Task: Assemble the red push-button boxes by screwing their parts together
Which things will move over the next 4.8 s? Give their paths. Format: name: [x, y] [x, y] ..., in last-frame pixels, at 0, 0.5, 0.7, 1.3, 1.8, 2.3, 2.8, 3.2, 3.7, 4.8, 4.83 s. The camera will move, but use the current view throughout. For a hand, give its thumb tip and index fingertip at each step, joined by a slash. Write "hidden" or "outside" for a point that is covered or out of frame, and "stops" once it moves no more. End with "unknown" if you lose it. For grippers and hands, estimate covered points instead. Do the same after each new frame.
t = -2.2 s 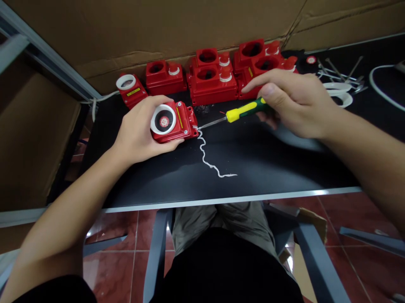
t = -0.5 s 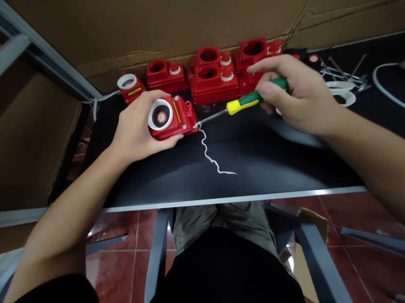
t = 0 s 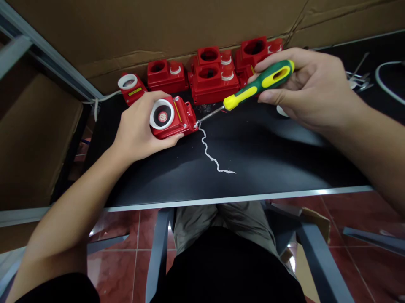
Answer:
green and yellow screwdriver: [244, 94] [243, 107] [242, 107] [244, 102] [245, 109] [244, 103] [244, 102] [245, 109] [242, 104] [247, 107] [247, 106]
right hand: [251, 106]/[248, 73] [258, 78]/[243, 100] [248, 87]/[243, 95] [258, 114]/[246, 74] [254, 76]/[245, 95] [241, 100]/[239, 80] [241, 117]/[236, 82] [245, 82]/[237, 89] [237, 102]/[238, 91] [251, 74]/[239, 100] [255, 65]/[240, 100]

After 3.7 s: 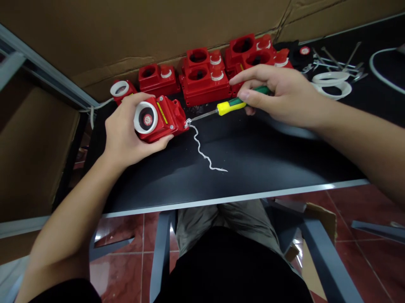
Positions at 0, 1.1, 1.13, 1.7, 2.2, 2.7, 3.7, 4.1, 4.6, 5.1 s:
red push-button box with white ring: [159, 119] [167, 122] [167, 122] [158, 116] [159, 116] [160, 116] [147, 124] stops
green and yellow screwdriver: [233, 104] [236, 107] [236, 106] [231, 101] [232, 102] [237, 96] [228, 106] [267, 131] [249, 149] [313, 104]
left hand: [169, 141]/[156, 100] [176, 141]/[164, 106] [176, 141]/[163, 106] [168, 138]/[152, 100] [170, 138]/[149, 101] [169, 133]/[151, 99] [182, 144]/[180, 147] [187, 142]/[187, 147] [199, 136]/[198, 144] [197, 141]/[198, 151]
right hand: [227, 102]/[229, 91] [235, 75]/[229, 100] [238, 66]/[230, 100] [230, 112]/[230, 94] [225, 100]/[231, 92] [231, 97]/[240, 78] [228, 98]/[234, 91] [212, 111]/[223, 114] [192, 149]/[209, 144] [240, 80]/[278, 94]

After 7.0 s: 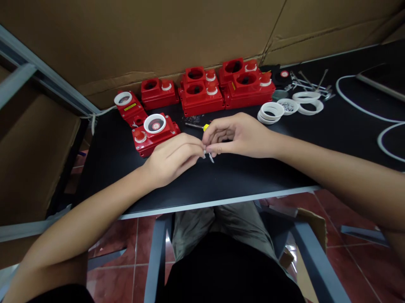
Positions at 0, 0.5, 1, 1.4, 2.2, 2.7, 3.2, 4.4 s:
red push-button box with white ring: [156, 133] [156, 133] [156, 133] [157, 133] [172, 137] [175, 142] stops
green and yellow screwdriver: [207, 128] [207, 128] [207, 128] [207, 128] [250, 46] [178, 71] [189, 86] [189, 90]
white string: [209, 155] [315, 46] hidden hidden hidden hidden hidden hidden
left hand: [201, 155]/[205, 158] [177, 141]/[188, 133] [139, 101]/[135, 95] [152, 147]/[150, 116] [174, 150]/[174, 133] [173, 159]/[173, 140] stops
right hand: [199, 163]/[204, 152] [323, 24]/[321, 26] [318, 57]/[305, 60] [291, 56]/[282, 52] [215, 31]/[233, 33] outside/[191, 50] [152, 5]/[193, 63] [179, 23]/[189, 66]

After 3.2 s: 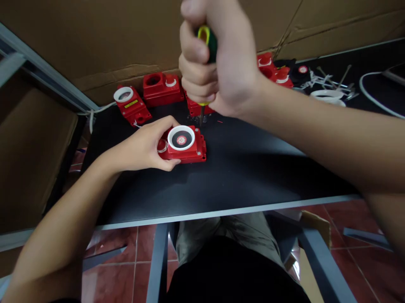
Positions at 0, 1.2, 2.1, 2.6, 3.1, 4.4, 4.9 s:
green and yellow screwdriver: [204, 80] [202, 85] [203, 89] [201, 88] [200, 87] [198, 91] [203, 91]
right hand: outside/[206, 53] [190, 2]/[204, 55] outside/[206, 53] unknown

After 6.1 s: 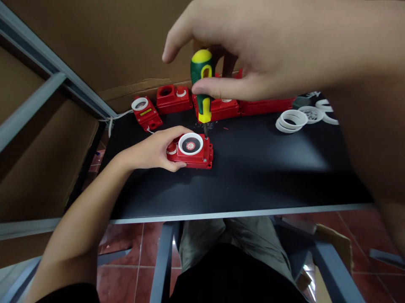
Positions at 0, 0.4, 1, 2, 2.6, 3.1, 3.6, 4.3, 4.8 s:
green and yellow screwdriver: [204, 102] [211, 105] [208, 103] [204, 107] [207, 111] [205, 110] [203, 109] [206, 108] [204, 104]
right hand: [189, 86]/[160, 57] [185, 93]/[192, 76] [195, 81]/[175, 75] [180, 106]/[212, 83] [178, 85]/[222, 75] [180, 107]/[200, 86] [179, 75]/[213, 72] [194, 59]/[201, 69] outside/[209, 86]

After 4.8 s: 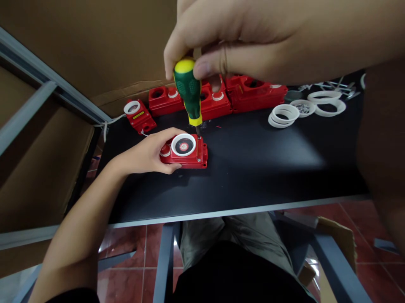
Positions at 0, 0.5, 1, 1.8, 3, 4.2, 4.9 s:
right hand: outside/[197, 87] [176, 96]/[190, 81] [165, 76]/[154, 66] [153, 96]/[188, 58] [201, 93]/[190, 96] [193, 73]/[179, 95] [155, 83]/[167, 39]

